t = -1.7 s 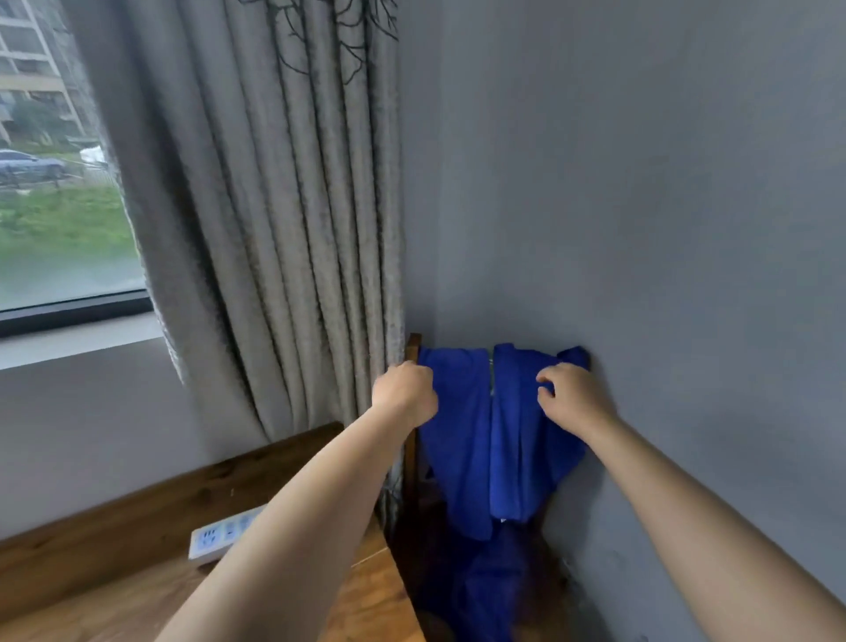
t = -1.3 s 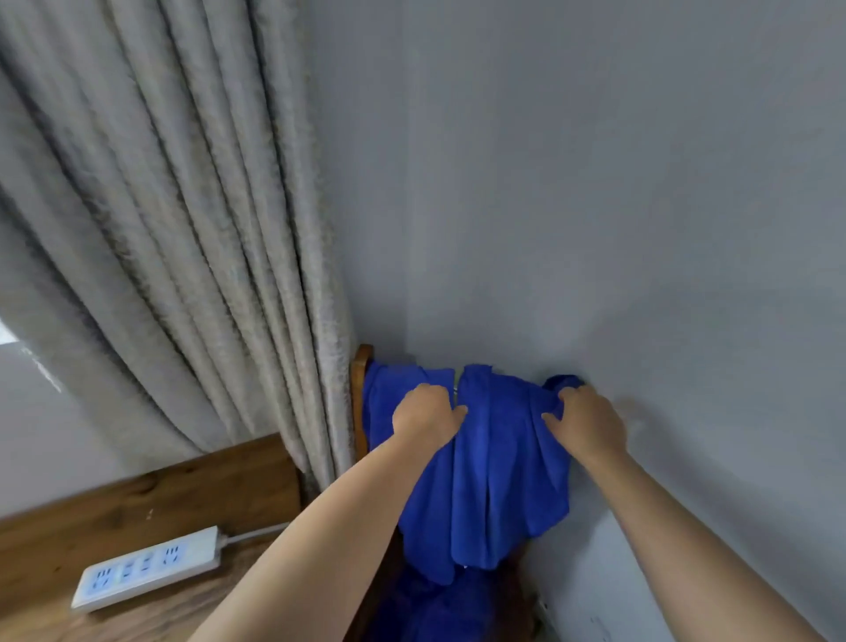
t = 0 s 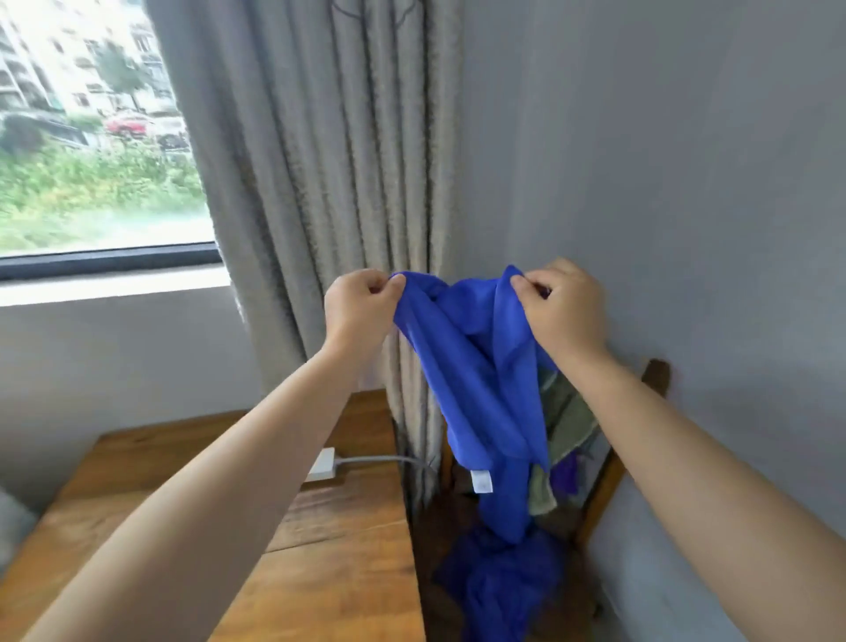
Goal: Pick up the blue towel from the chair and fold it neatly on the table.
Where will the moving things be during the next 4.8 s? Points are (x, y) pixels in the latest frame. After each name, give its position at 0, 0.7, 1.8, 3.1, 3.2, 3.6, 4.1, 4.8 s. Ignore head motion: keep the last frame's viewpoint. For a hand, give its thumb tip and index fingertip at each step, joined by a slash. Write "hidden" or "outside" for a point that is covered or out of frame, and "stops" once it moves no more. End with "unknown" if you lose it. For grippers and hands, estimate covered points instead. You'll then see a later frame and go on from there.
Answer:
blue towel: (484, 384) (110, 592) (200, 604) (54, 408) (75, 465) (127, 597) outside outside
left hand: (393, 276)/(391, 304) outside (73, 636)/outside outside outside unknown
right hand: (520, 272)/(526, 294) (152, 452)/(158, 461) (204, 550)/(202, 562) (118, 379)/(110, 382) (147, 441)/(126, 448) outside outside (202, 510)/(205, 505)

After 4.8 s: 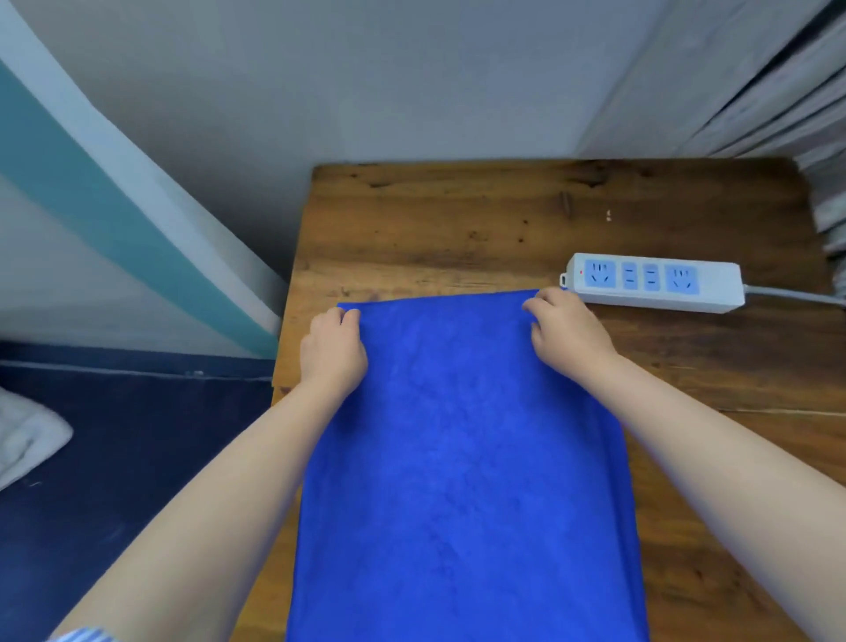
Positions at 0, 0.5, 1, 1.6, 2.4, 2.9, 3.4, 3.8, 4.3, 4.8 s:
blue towel: (463, 477) (464, 488) (465, 554) (468, 538) (464, 521) (467, 528) (467, 520) (467, 513) (467, 533) (628, 223)
left hand: (346, 332)/(348, 313) (336, 335)/(337, 326) (325, 486)/(328, 487) (329, 369)/(327, 364) (352, 386)/(341, 379) (331, 390)/(337, 378) (332, 371)/(328, 373) (344, 367)/(335, 369) (314, 362)/(314, 374) (91, 127)/(162, 155)
right hand: (542, 318)/(531, 307) (576, 327)/(568, 330) (628, 530)/(625, 555) (609, 380)/(607, 377) (578, 393)/(581, 394) (594, 381)/(597, 390) (598, 375)/(602, 383) (599, 379)/(594, 383) (635, 387)/(615, 380) outside

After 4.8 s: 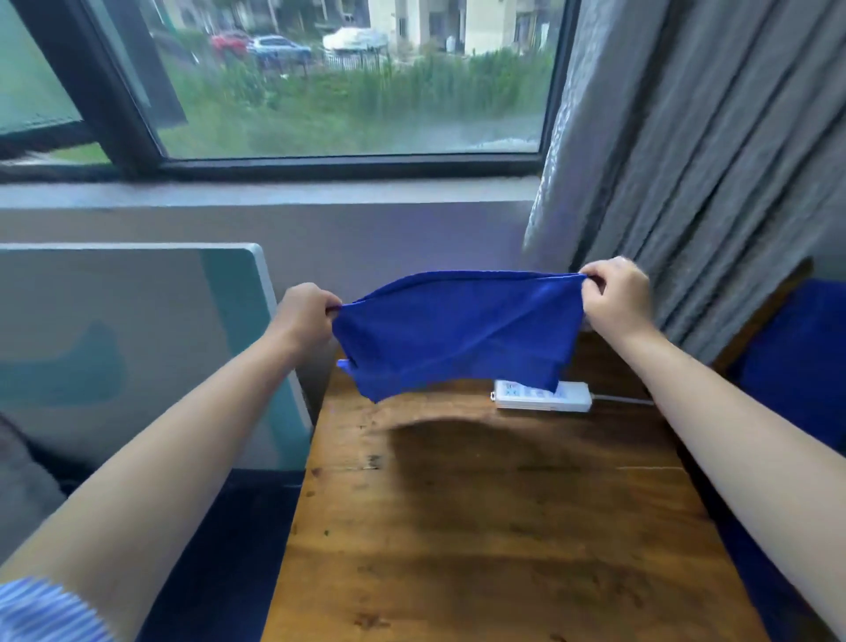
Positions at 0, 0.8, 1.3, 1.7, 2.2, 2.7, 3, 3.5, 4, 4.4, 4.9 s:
blue towel: (460, 331) (527, 340) (511, 375) (461, 424) (411, 356) (384, 553) (386, 548) (401, 519) (404, 519) (402, 526) (408, 522)
left hand: (328, 310)/(335, 317) (347, 238)/(357, 235) (316, 359)/(334, 368) (306, 342)/(319, 337) (263, 355)/(272, 357) (239, 578)/(247, 578) (260, 554)/(265, 555) (311, 465)/(312, 470) (316, 484)/(314, 482) (315, 468)/(316, 469) (321, 454)/(323, 461)
right hand: (594, 278)/(580, 272) (716, 214)/(688, 207) (640, 289)/(653, 308) (576, 286)/(563, 292) (537, 327)/(527, 328) (520, 576)/(520, 582) (515, 540)/(505, 547) (503, 476)/(494, 477) (509, 496)/(500, 490) (498, 481)/(490, 479) (503, 463)/(498, 465)

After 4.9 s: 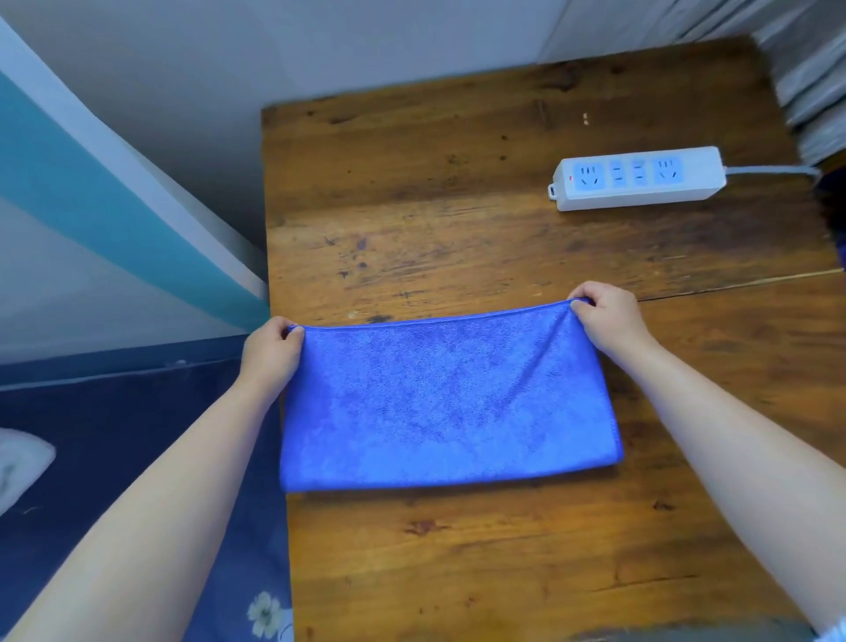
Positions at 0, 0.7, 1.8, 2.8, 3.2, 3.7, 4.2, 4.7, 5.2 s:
blue towel: (447, 400) (443, 397) (441, 398) (448, 388) (385, 398) (366, 409) (366, 409) (364, 417) (364, 417)
left hand: (293, 329)/(300, 338) (411, 359)/(398, 317) (388, 465)/(359, 411) (452, 425)/(431, 377) (288, 482)/(282, 450) (294, 439)/(307, 452) (299, 453)/(299, 447) (336, 426)/(313, 386) (350, 426)/(327, 381)
right hand: (578, 302)/(566, 304) (442, 356)/(443, 311) (564, 436)/(575, 391) (571, 365)/(572, 369) (356, 431)/(362, 417) (411, 463)/(392, 452) (405, 461)/(394, 410) (393, 400)/(386, 356) (395, 376)/(386, 330)

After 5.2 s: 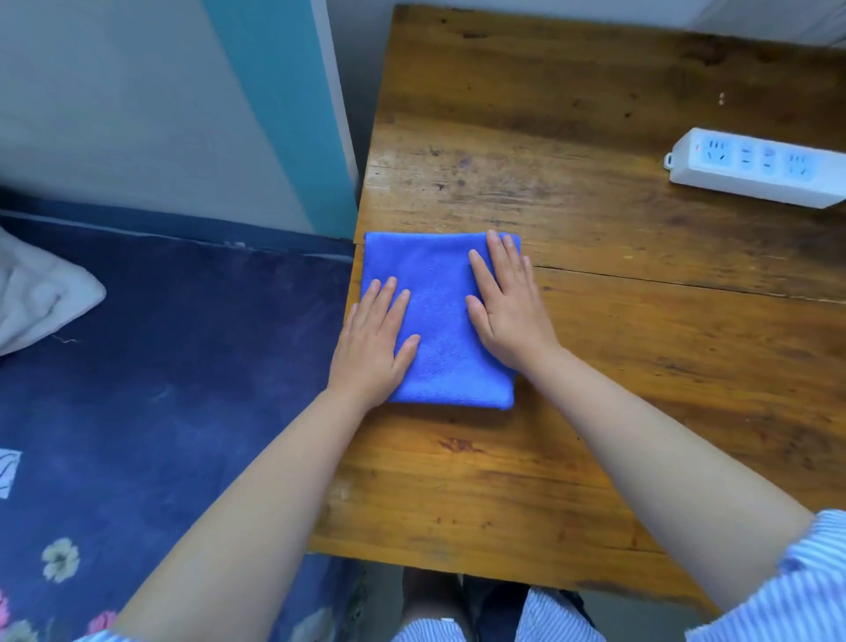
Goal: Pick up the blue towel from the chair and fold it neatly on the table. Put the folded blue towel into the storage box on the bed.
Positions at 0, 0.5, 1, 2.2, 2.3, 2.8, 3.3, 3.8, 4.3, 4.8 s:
blue towel: (440, 319) (440, 319) (445, 316) outside hidden hidden outside outside outside outside
left hand: (413, 333)/(401, 285) (381, 450)/(382, 405) (408, 406)/(394, 373) unknown
right hand: (471, 295)/(473, 249) (515, 411)/(487, 400) (512, 374)/(483, 352) outside unknown

